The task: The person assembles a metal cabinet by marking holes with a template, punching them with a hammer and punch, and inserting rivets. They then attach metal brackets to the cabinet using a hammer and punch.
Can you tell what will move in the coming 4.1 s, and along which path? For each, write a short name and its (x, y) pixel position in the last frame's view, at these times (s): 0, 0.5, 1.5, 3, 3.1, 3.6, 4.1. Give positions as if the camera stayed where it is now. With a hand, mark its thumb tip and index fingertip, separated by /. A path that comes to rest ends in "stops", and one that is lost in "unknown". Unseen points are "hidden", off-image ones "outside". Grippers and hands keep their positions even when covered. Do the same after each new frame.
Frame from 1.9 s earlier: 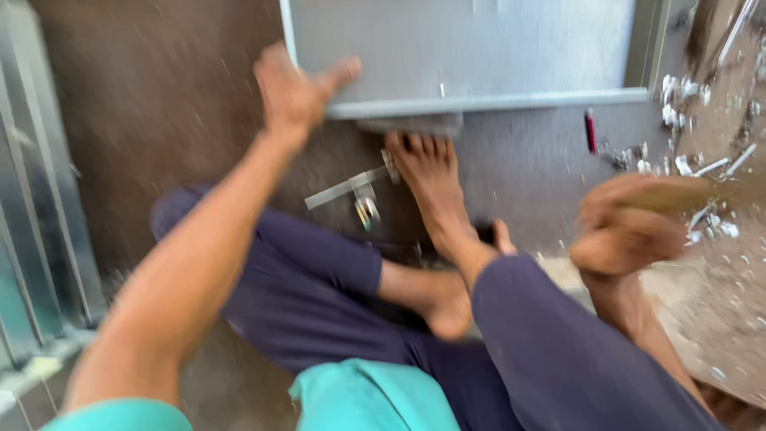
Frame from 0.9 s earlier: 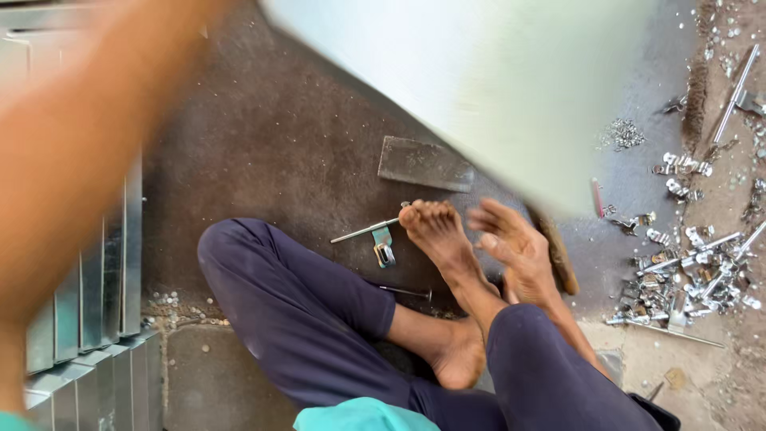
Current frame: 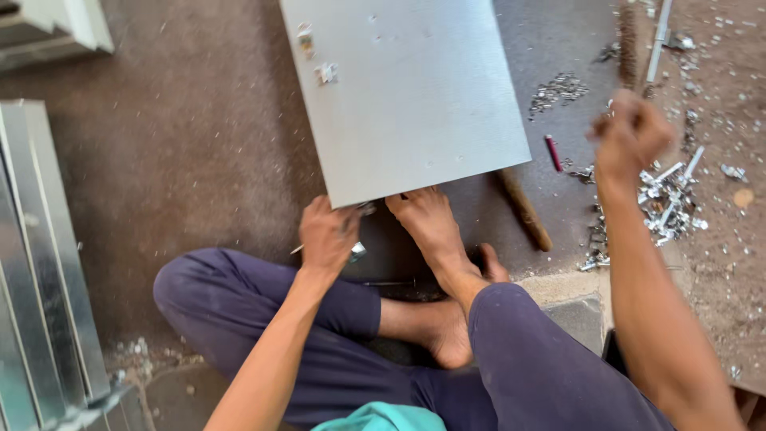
sliding bolt latch with hasp: (349, 233) (263, 202) (358, 93) (322, 77) (323, 74) (315, 70) (311, 70)
pink pencil: (554, 153) (554, 153) (540, 146) hidden hidden (534, 130) (534, 130)
left hand: (355, 213)/(354, 205) (273, 178)/(262, 161) (446, 93)/(442, 89) (355, 71)/(344, 60) (354, 70)/(346, 56) (341, 67)/(344, 56) (338, 67)/(336, 51)
right hand: (614, 97)/(600, 111) (564, 106)/(567, 104) (572, 122)/(571, 114) (355, 50)/(361, 40) (355, 48)/(363, 37) (356, 65)/(353, 60) (352, 68)/(368, 46)

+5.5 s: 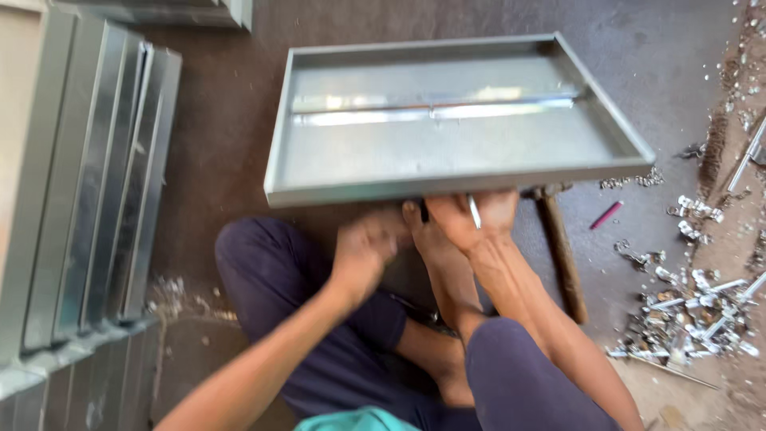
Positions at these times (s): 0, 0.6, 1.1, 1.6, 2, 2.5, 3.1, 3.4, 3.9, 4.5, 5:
sheet-metal cabinet door panel: (443, 117) (466, 109) (437, 83) (441, 77) (441, 130) (442, 128) (447, 132) (447, 130) (435, 141) (478, 120) (502, 117)
wooden-handled hammer: (560, 249) (560, 249) (560, 249) (560, 249) (555, 242) (521, 199) (514, 136) (495, 163) (582, 145) (611, 130) (596, 130)
rectangular steel anvil block: hidden hidden (447, 174) (471, 147) hidden hidden hidden hidden hidden hidden hidden
sliding bolt latch with hasp: (474, 211) (491, 199) (466, 156) (455, 153) (450, 250) (451, 242) (460, 242) (461, 239) (454, 252) (483, 246) (486, 224)
left hand: (401, 235)/(409, 215) (415, 142)/(438, 137) (397, 101)/(423, 90) (402, 97)/(425, 87) (406, 179)/(426, 175) (405, 166)/(427, 162) (407, 160)/(428, 157) (409, 159)/(431, 156) (413, 173)/(437, 171) (436, 180)/(467, 178) (451, 211)/(495, 159)
right hand: (507, 153)/(471, 136) (519, 147)/(482, 134) (441, 207)/(481, 135) (479, 121)/(500, 115) (565, 284)/(586, 283) (543, 288)/(535, 284) (537, 236)/(530, 261) (537, 250)/(528, 274) (565, 238)/(577, 257) (563, 231)/(591, 225) (566, 222)/(573, 231)

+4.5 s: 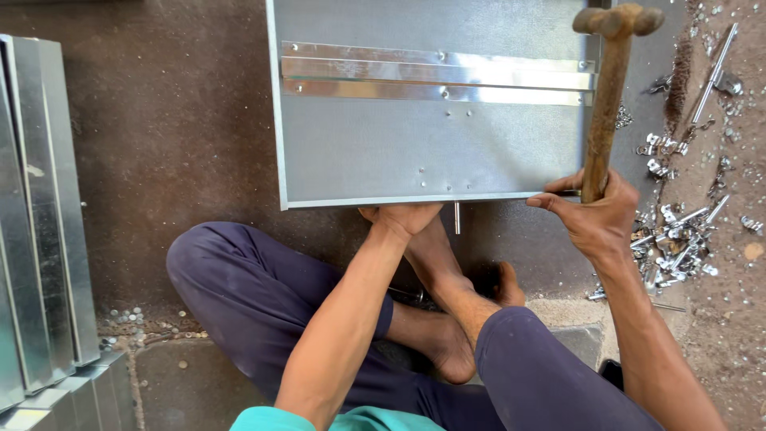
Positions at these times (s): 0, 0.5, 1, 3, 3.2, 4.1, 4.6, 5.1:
sheet-metal cabinet door panel: (433, 84) (463, 81) (465, 101) outside outside outside stops
wooden-handled hammer: (604, 114) (591, 126) (536, 163) (541, 254) stops
rectangular steel anvil block: hidden hidden hidden (463, 86) (463, 86) (463, 86) (463, 86) (446, 71)
sliding bolt latch with hasp: (457, 218) (461, 203) (460, 214) hidden hidden hidden hidden hidden
left hand: (397, 155)/(430, 147) (422, 194)/(461, 131) (410, 165)/(465, 142) outside (21, 232)/outside (126, 77)/(63, 31) outside unknown
right hand: (537, 195)/(564, 184) (543, 192)/(548, 195) (530, 214)/(523, 237) (441, 218)/(435, 207) (440, 213)/(430, 201) (476, 183)/(478, 172) (468, 73)/(483, 43) (450, 107)/(403, 71)

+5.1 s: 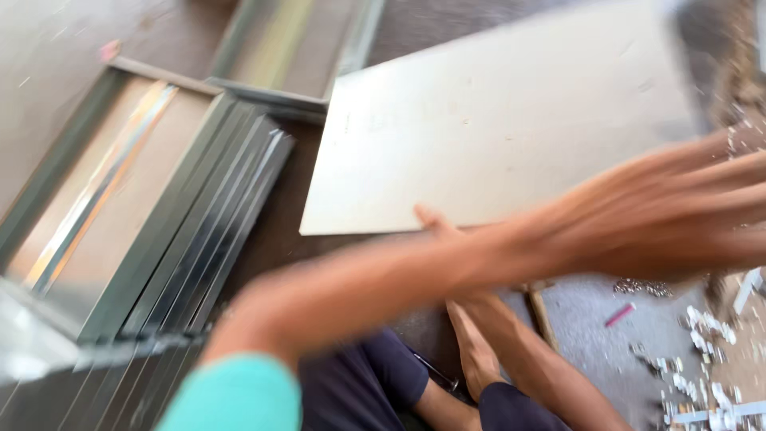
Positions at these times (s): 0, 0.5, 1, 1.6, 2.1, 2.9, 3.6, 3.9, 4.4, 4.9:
sheet-metal cabinet door panel: (503, 132) (514, 153) (478, 211) (492, 207) stops
wooden-handled hammer: (539, 317) (539, 317) (539, 317) (539, 317) (539, 317) (624, 339) outside (652, 391) outside outside
small metal saddle bracket: hidden hidden hidden hidden hidden (569, 329) (583, 338) (592, 340) (576, 337) (563, 353)
right hand: (462, 214)/(444, 202) (456, 213)/(482, 184) (553, 289)/(555, 281) (668, 363)/(692, 354) outside (605, 378)/(622, 371) outside (639, 403)/(658, 386) (668, 389)/(679, 370) (659, 368)/(663, 358)

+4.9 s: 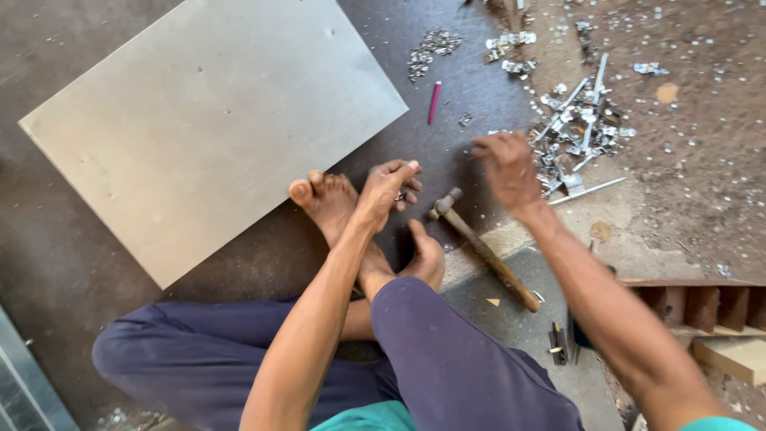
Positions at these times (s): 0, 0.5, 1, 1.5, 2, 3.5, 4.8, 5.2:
sheet-metal cabinet door panel: (215, 120) (215, 120) (215, 120) (215, 120) (241, 120) (202, 145) stops
sliding bolt latch with hasp: outside outside outside (476, 91) (479, 135) (313, 196) (262, 153) (258, 176)
small metal saddle bracket: (401, 195) (330, 190) (242, 185) (242, 185) (242, 185) (249, 175) (278, 124) (271, 152)
small metal saddle bracket: hidden hidden (238, 163) (238, 163) (238, 163) hidden (269, 166) (248, 198)
left hand: (414, 157)/(422, 165) (273, 162)/(261, 139) (231, 231)/(219, 217) (210, 215)/(189, 197) (127, 215)/(148, 237) (239, 186)/(233, 166) (237, 173)/(238, 164) (249, 249)/(246, 239)
right hand: (469, 153)/(469, 139) (586, 85)/(593, 78) (520, 36)/(527, 18) (495, 125)/(498, 83) (502, 139)/(501, 118) (341, 192)/(336, 204) (290, 176)/(274, 175) (279, 193)/(272, 183)

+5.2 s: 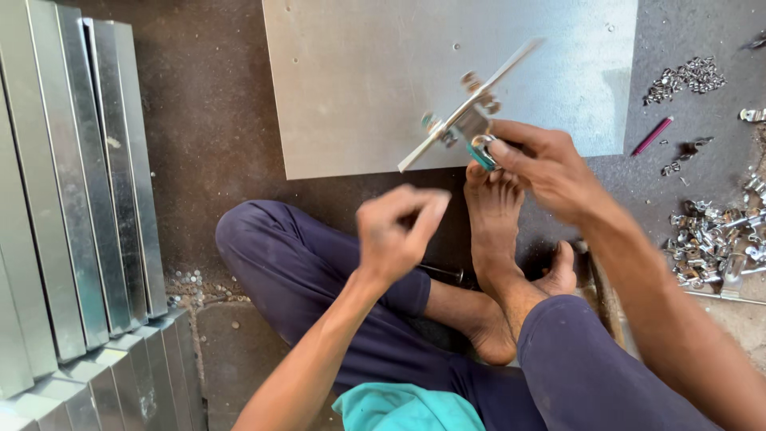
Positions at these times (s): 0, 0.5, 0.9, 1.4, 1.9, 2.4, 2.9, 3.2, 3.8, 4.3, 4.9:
sliding bolt latch with hasp: (469, 114) (437, 114) (437, 114) (435, 115) (436, 116) (438, 108) (432, 119) stops
pink pencil: (651, 135) (651, 135) (651, 135) (651, 135) (651, 135) (651, 135) (651, 135) (651, 135) (643, 116) (464, 145) (457, 141)
small metal saddle bracket: (481, 93) (434, 99) (435, 97) (433, 100) (434, 100) (447, 90) (438, 64) (434, 60) (433, 62) (431, 61) (427, 54)
small metal saddle bracket: (438, 129) (439, 138) (437, 137) (436, 138) (436, 139) (434, 130) (433, 141) stops
left hand: (443, 188)/(445, 176) (423, 153)/(423, 138) (420, 150)/(421, 135) (421, 150)/(421, 136) (415, 115)/(410, 108) (434, 80)/(412, 55) (428, 60)/(401, 40) (447, 60)/(419, 19) (439, 131)/(431, 42) (435, 126)/(426, 48) (434, 123)/(423, 45)
right hand: (489, 144)/(472, 127) (475, 141)/(460, 107) (482, 134)/(461, 106) (482, 132)/(459, 104) (489, 130)/(459, 103) (481, 131)/(459, 99) (485, 135)/(455, 108) (526, 122)/(521, 97) (642, 127)/(678, 103) (462, 150)/(462, 137) (452, 145)/(453, 133)

